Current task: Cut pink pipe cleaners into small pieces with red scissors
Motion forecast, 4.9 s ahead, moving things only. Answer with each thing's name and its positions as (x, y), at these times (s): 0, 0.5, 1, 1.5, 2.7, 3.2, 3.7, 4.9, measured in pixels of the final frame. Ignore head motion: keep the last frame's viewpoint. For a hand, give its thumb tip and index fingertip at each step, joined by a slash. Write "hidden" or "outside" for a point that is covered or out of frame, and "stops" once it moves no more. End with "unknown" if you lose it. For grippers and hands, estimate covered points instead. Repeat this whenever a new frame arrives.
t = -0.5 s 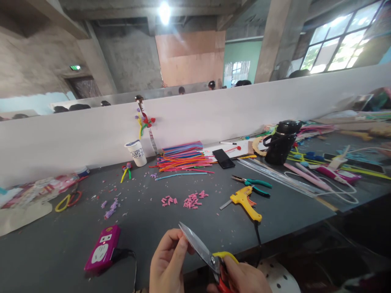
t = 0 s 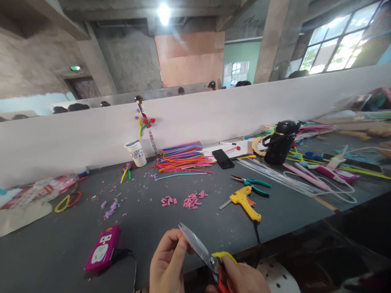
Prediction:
red and yellow handled scissors: hidden hidden (212, 225) (206, 225) hidden hidden (213, 254) hidden
short pink pipe cleaner piece: (184, 236) (184, 232) (204, 249) hidden (185, 226) (184, 227) (185, 227) (185, 223)
left hand: (186, 238)/(186, 242) (189, 236)/(189, 240) (207, 250)/(206, 259) (205, 249)/(207, 251) (188, 231)/(188, 236) (188, 232)/(188, 237) (189, 231)/(188, 235) (189, 228)/(191, 233)

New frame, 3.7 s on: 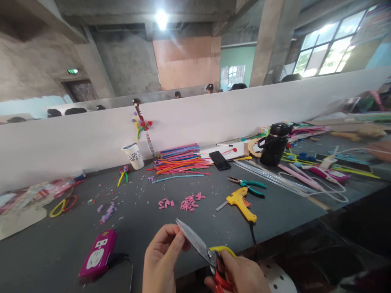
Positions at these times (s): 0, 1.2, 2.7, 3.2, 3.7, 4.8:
red and yellow handled scissors: (210, 256) hidden hidden hidden (214, 252) (210, 218)
short pink pipe cleaner piece: (180, 229) (180, 225) (180, 226) (179, 228) (180, 227) (200, 242)
left hand: (184, 233)/(183, 237) (184, 230)/(187, 235) (184, 231)/(187, 237) (184, 232)/(185, 233) (184, 231)/(186, 241) (200, 233)/(205, 252)

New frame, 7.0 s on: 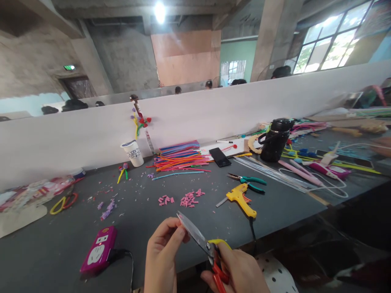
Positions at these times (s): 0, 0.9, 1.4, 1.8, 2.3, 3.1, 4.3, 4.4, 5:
red and yellow handled scissors: (208, 248) (208, 247) (208, 246) (210, 247) (208, 249) (211, 245) (204, 213) (205, 221) (200, 240)
short pink pipe cleaner piece: (182, 223) (181, 222) (181, 221) (181, 220) (179, 224) (176, 221) (189, 226) (180, 221) (170, 218)
left hand: (183, 227)/(185, 227) (183, 226)/(183, 227) (184, 225)/(184, 226) (182, 225)/(183, 227) (181, 226)/(182, 224) (179, 226)/(181, 226) (191, 229)/(192, 235) (183, 225)/(185, 227) (174, 220)/(177, 222)
right hand: (207, 271)/(218, 265) (208, 266)/(217, 265) (206, 265)/(219, 265) (209, 265)/(218, 262) (209, 269)/(220, 269) (210, 266)/(217, 262) (196, 232)/(198, 231) (201, 241)/(201, 236) (202, 267)/(215, 263)

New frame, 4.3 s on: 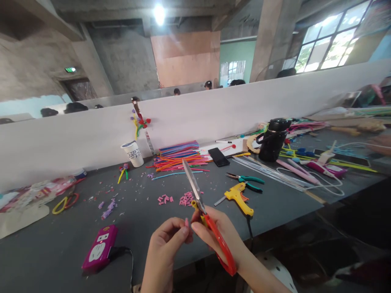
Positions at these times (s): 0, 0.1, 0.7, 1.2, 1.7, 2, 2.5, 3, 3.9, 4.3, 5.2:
red and yellow handled scissors: (202, 210) (203, 218) (198, 237) (199, 238) (204, 235) (202, 235) (200, 238) (199, 239) (205, 231) (210, 201) (218, 192)
short pink pipe cleaner piece: (186, 223) (178, 218) (169, 215) (169, 215) (170, 214) (172, 217) (171, 215) (170, 217) (170, 214) (178, 208) hidden
left hand: (188, 226)/(189, 231) (181, 222)/(183, 224) (172, 217)/(175, 219) (173, 218)/(176, 222) (172, 218)/(173, 219) (174, 220)/(171, 226) (173, 218)/(169, 218) (173, 220)/(169, 219) (172, 217)/(168, 218) (178, 210)/(177, 211) (171, 198)/(173, 200)
right hand: (194, 229)/(195, 228) (198, 237)/(199, 232) (199, 262)/(212, 258) (200, 261)/(211, 258) (202, 257)/(212, 256) (202, 259)/(213, 257) (202, 263)/(211, 257) (199, 262)/(211, 261) (200, 251)/(212, 253) (205, 209)/(213, 216) (215, 195)/(214, 206)

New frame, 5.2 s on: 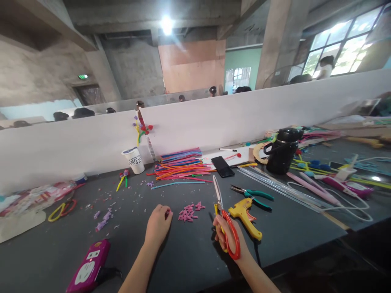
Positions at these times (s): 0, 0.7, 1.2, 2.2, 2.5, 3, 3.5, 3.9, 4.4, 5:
red and yellow handled scissors: (221, 210) (222, 210) (222, 212) (190, 207) (191, 203) (190, 206) (198, 203) (186, 206) (195, 210) (191, 216)
short pink pipe cleaner piece: hidden hidden hidden (180, 208) (181, 215) (185, 219) (191, 221) (181, 214) (169, 207) (165, 204)
left hand: (169, 212)/(171, 214) (166, 216)/(168, 215) (166, 214)/(171, 209) (181, 207)/(182, 209) (181, 214)/(181, 219) (186, 221)/(185, 228) (184, 221)/(185, 216) (186, 224)/(184, 223) (171, 208)/(171, 211) (167, 207)/(166, 209)
right hand: (217, 214)/(215, 225) (217, 214)/(216, 225) (218, 214)/(216, 224) (184, 213)/(192, 221) (183, 209)/(188, 214) (183, 217)/(186, 220) (192, 215)/(194, 218) (183, 219)/(186, 220) (192, 226)/(201, 220) (190, 231)/(196, 224)

